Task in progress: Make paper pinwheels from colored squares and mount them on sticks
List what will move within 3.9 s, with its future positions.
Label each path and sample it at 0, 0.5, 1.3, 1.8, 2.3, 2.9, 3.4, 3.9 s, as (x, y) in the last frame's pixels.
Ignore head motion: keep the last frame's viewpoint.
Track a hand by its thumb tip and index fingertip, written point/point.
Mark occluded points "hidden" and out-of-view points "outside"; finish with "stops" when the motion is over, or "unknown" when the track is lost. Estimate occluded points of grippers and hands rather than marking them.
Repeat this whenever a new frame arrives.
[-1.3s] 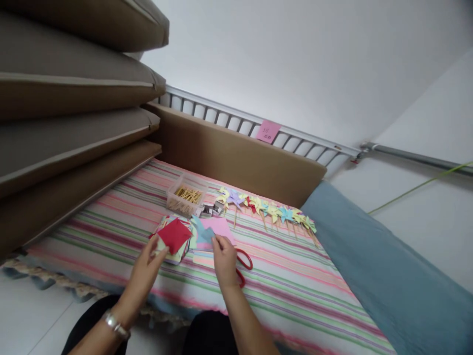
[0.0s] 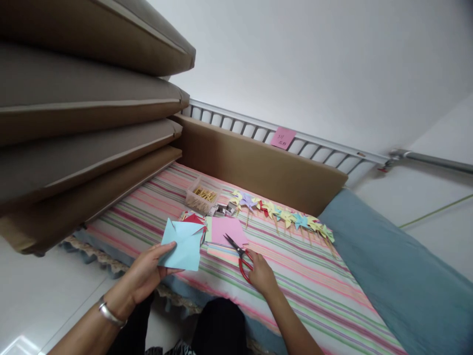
light blue paper square: (182, 246) (187, 249) (183, 262) (186, 266) (187, 267) (187, 271) stops
red-handled scissors: (242, 256) (238, 342) outside outside outside outside outside outside
left hand: (177, 244)/(181, 242) (183, 249)/(186, 248) (185, 265)/(185, 263) (188, 269)/(187, 268) (188, 271)/(188, 267) (191, 275)/(190, 273) (192, 275)/(191, 273) (189, 272)/(189, 270)
right hand: (253, 270)/(247, 249) (230, 348)/(226, 316) outside (201, 354)/(199, 347) outside/(200, 350) outside/(199, 353) outside outside/(199, 354)

